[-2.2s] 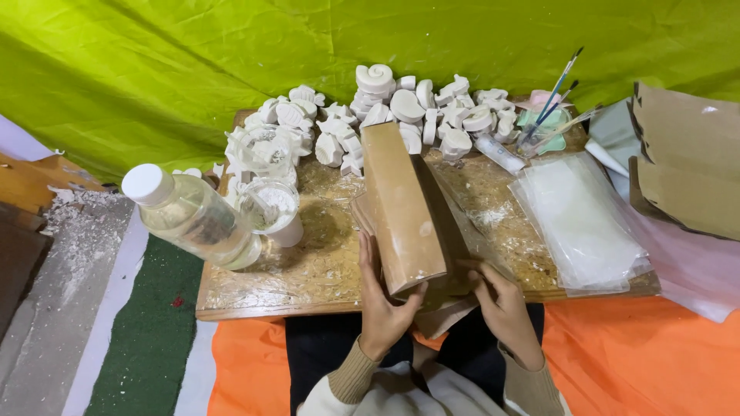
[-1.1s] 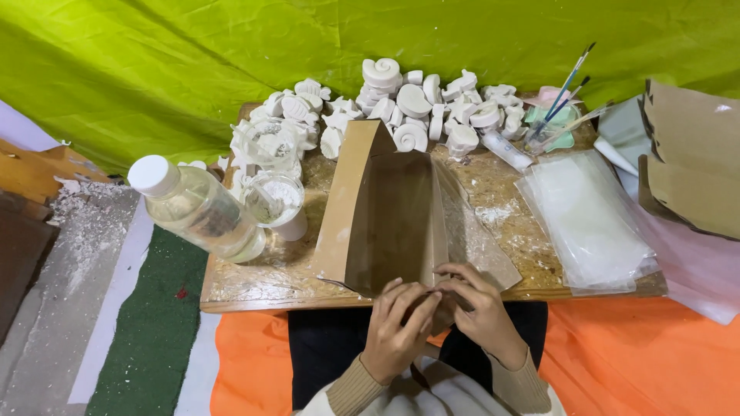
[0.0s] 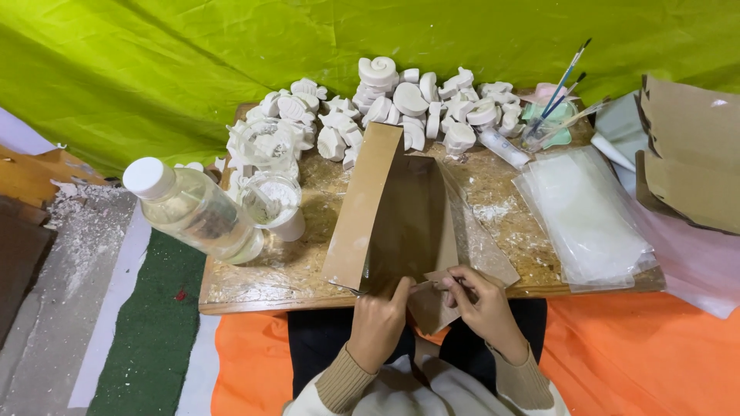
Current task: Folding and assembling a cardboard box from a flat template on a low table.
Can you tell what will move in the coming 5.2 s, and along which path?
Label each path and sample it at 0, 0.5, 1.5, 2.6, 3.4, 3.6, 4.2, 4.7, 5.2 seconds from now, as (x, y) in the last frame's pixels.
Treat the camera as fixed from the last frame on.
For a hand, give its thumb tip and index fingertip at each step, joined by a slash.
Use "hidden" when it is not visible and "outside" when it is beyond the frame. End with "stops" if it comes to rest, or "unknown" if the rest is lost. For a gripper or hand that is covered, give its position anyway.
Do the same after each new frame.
brown cardboard box: (391, 216) (388, 214) (386, 211) (383, 211) (367, 211) (368, 213) (368, 211) (376, 206) (370, 211)
left hand: (398, 297)/(407, 282) (398, 286)/(406, 273) (405, 287)/(411, 282) (406, 293)/(415, 283) (418, 294)/(426, 281) (415, 290)/(425, 276) (416, 292)/(426, 277) (369, 297)/(377, 297) (372, 287)/(310, 276)
right hand: (444, 285)/(441, 280) (447, 305)/(445, 295) (430, 291)/(430, 285) (431, 291)/(425, 287) (430, 294)/(435, 272) (436, 293)/(437, 273) (442, 291)/(435, 280) (440, 288)/(432, 269) (408, 299)/(405, 286)

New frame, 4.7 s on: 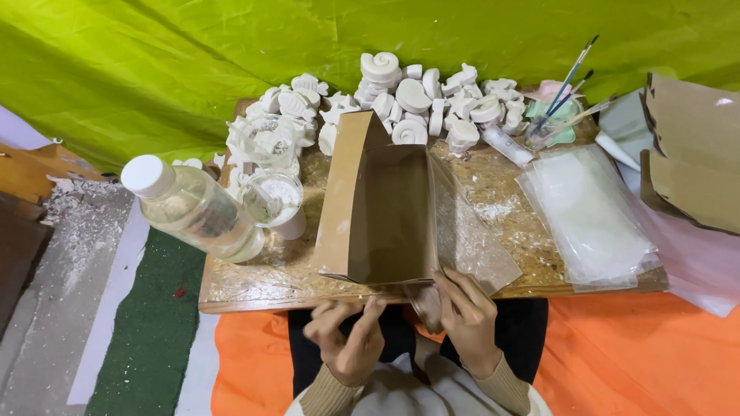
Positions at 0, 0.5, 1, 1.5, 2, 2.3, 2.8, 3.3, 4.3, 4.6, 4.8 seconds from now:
brown cardboard box: (377, 206) (371, 212) (362, 215) (374, 210) (393, 204) (391, 204) (381, 205) (382, 205) (390, 201) stops
left hand: (370, 299)/(378, 299) (372, 288)/(310, 278) (346, 300)/(292, 276) (364, 298)/(328, 270) (381, 299)/(348, 269) (381, 297)/(363, 293) (367, 296)/(361, 293) (365, 294)/(358, 292) (376, 290)/(366, 285) stops
right hand: (441, 289)/(433, 270) (409, 300)/(406, 288) (413, 297)/(409, 293) (413, 290)/(410, 280) (404, 291)/(398, 278) (400, 289)/(399, 280) (399, 288)/(395, 285) (399, 286)/(397, 285) (401, 287)/(402, 283) (400, 286)/(395, 282) (398, 285)/(394, 281)

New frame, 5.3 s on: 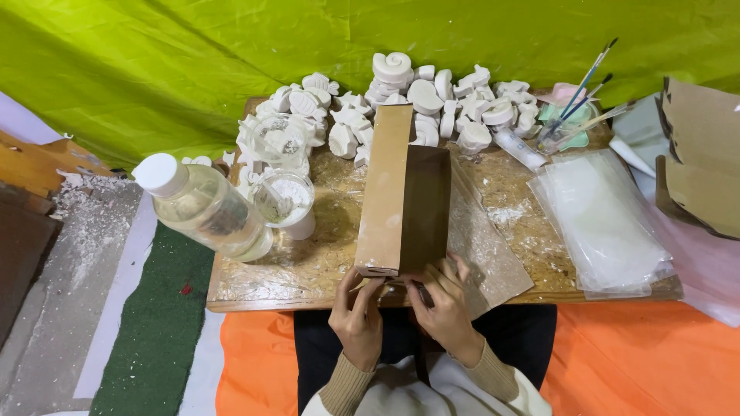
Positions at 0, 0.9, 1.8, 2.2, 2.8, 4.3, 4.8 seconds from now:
brown cardboard box: (405, 196) (400, 197) (396, 198) (408, 196) (404, 197) (385, 201) (422, 215)
left hand: (378, 286)/(378, 278) (363, 291)/(370, 275) (371, 287)/(370, 280) (382, 289)/(382, 279) (384, 288)/(379, 281) (377, 279)/(312, 240) (356, 266)/(325, 214)
right hand: (408, 282)/(405, 278) (410, 280)/(407, 275) (412, 280)/(410, 276) (409, 282)/(407, 278) (410, 284)/(411, 280) (412, 288)/(425, 257) (402, 321)/(415, 292)

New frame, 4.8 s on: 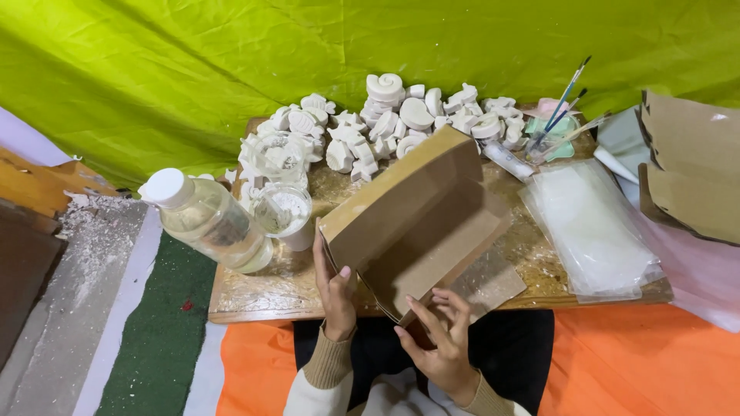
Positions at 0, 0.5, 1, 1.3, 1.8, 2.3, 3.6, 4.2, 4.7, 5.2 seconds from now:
brown cardboard box: (413, 224) (431, 246) (443, 262) (441, 251) (444, 263) (438, 270) (433, 271) (442, 263) (444, 270) (436, 264)
left hand: (350, 273)/(321, 225) (356, 276)/(345, 233) (360, 300)/(361, 252) (361, 291)/(354, 245) (352, 292)/(364, 247) (347, 288)/(354, 241) (364, 318)/(376, 278) (413, 301)/(393, 270) (402, 308)/(383, 233) (402, 311)/(382, 243)
right hand: (396, 327)/(408, 298) (467, 294)/(480, 282) (519, 254)/(522, 212) (532, 237)/(532, 196) (528, 265)/(523, 219) (520, 301)/(510, 249) (498, 306)/(496, 266) (475, 298)/(491, 269) (480, 308)/(507, 256) (478, 280)/(498, 245)

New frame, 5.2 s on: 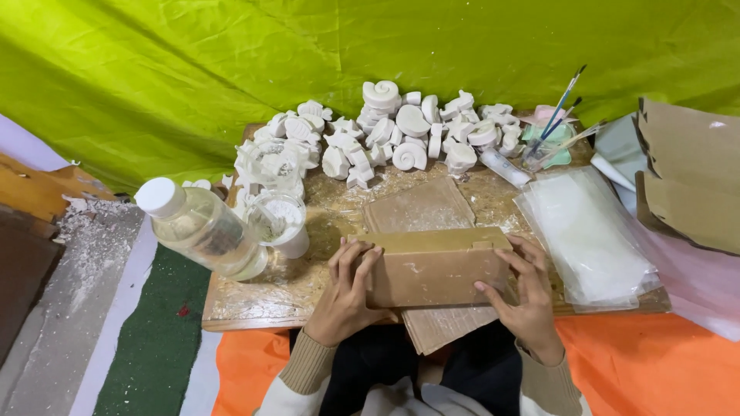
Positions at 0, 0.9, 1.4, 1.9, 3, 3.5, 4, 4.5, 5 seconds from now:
brown cardboard box: (432, 269) (431, 279) (431, 278) (432, 287) (430, 280) (439, 275) (436, 267) stops
left hand: (399, 316)/(378, 249) (384, 289)/(384, 291) (383, 288)/(384, 290) (390, 298)/(380, 265) (373, 294)/(350, 250) (362, 287)/(348, 246) (393, 283)/(391, 251) (426, 286)/(427, 262) (435, 283)/(430, 250)
right hand: (476, 286)/(495, 251) (484, 282)/(483, 281) (485, 283)/(487, 282) (472, 292)/(476, 267) (487, 291)/(508, 259) (510, 284)/(528, 263) (477, 280)/(498, 247) (445, 283)/(440, 264) (439, 289)/(433, 260)

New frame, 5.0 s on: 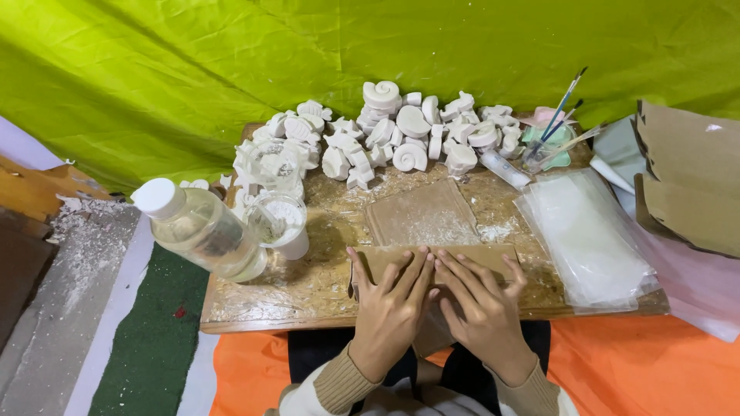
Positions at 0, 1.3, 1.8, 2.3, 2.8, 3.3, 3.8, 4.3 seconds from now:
brown cardboard box: (435, 272) (429, 280) (432, 276) (433, 276) (435, 282) (439, 287) (395, 270) (374, 276)
left hand: (437, 287)/(432, 254) (423, 311)/(424, 304) (383, 316)/(369, 270) (389, 334)/(349, 243) (384, 332)/(359, 242) (375, 341)/(348, 245) (325, 289)/(330, 258) (289, 291)/(315, 259)
right hand: (440, 293)/(435, 264) (432, 312)/(428, 305) (474, 313)/(479, 297) (483, 323)/(497, 244) (491, 328)/(490, 255) (506, 336)/(497, 253) (505, 308)/(504, 245) (439, 354)/(431, 345)

